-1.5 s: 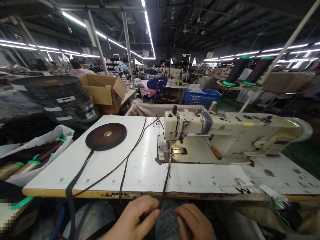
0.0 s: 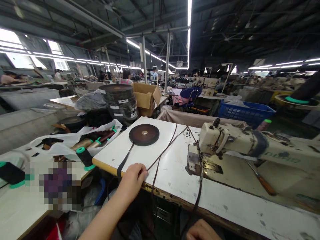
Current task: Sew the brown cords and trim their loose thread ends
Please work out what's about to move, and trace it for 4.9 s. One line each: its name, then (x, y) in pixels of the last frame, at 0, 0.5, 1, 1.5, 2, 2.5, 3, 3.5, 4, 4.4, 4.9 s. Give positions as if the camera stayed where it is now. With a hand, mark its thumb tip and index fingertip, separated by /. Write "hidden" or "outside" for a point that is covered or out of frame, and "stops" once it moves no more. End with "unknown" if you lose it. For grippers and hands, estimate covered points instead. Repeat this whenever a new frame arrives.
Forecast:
long brown cord: (154, 162) (174, 188) (171, 195) (171, 200) (169, 199) (168, 204) (166, 199) (166, 200) (165, 203) (167, 204) (169, 203)
metal thread snips: hidden (184, 206) (178, 227) (185, 215) (193, 214) (175, 234) (179, 229) outside (170, 220) (166, 225) (170, 218)
left hand: (145, 171)/(145, 174) (154, 239)/(156, 239) (171, 215)/(168, 210) (169, 232)/(161, 222) (161, 216)/(158, 217) (159, 232)/(168, 216) (160, 211)/(159, 217) (165, 216)/(165, 216) (164, 220)/(165, 220) (164, 220)/(166, 222) (165, 222)/(168, 219)

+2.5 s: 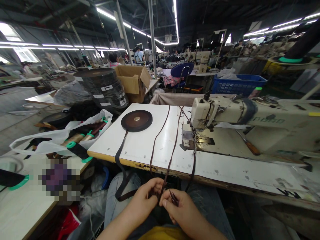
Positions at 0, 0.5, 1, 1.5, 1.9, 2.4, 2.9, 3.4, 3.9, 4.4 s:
metal thread snips: (174, 199) (177, 195) (176, 203) (168, 189) (165, 194) (168, 188) (170, 187) (173, 183) (172, 189) (173, 185)
left hand: (160, 200)/(167, 186) (159, 184)/(159, 189) (163, 187)/(164, 187) (162, 191)/(164, 190) (162, 191)/(165, 191) (163, 191)/(166, 189) (164, 194)/(166, 187) (168, 199)/(168, 186) (166, 193)/(167, 186) (164, 192)/(170, 191)
right hand: (162, 200)/(162, 204) (168, 196)/(166, 199) (168, 202)/(165, 207) (174, 192)/(168, 188) (171, 197)/(167, 193) (174, 191)/(170, 189) (175, 190)/(170, 192) (176, 188)/(173, 192) (175, 191)/(174, 193) (173, 189)/(173, 196)

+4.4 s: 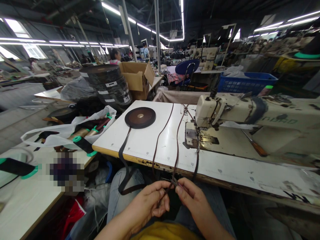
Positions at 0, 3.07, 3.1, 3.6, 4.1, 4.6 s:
long brown cord: (174, 173) (189, 140) (189, 140) (192, 171) (195, 173) (182, 177)
metal thread snips: (175, 182) hidden hidden (193, 185) (194, 189) (174, 209)
left hand: (167, 188)/(172, 188) (169, 185)/(165, 193) (167, 182)/(163, 192) (154, 172)/(145, 186) (151, 167)/(142, 180) (178, 189)/(179, 193)

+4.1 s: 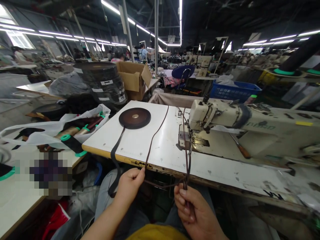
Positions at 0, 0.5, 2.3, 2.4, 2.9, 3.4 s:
long brown cord: (187, 173) (174, 178) (151, 140) (144, 142) (146, 139) (149, 144)
metal thread snips: (186, 189) (166, 210) hidden hidden hidden hidden
left hand: (144, 168)/(135, 181) (170, 189)/(171, 193) (144, 133)/(145, 137) (142, 130)/(143, 135) (141, 123)/(144, 126) (141, 119)/(144, 121)
right hand: (180, 190)/(175, 191) (159, 216)/(159, 220) unknown

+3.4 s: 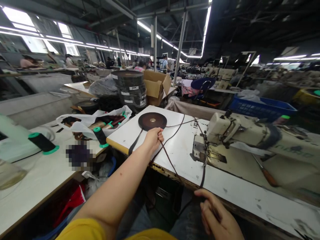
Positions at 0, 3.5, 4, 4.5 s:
long brown cord: (164, 148) (164, 140) (153, 171) (152, 177)
left hand: (160, 123)/(162, 126) (163, 160)/(161, 155) (153, 180)/(146, 194) (158, 185)/(158, 181)

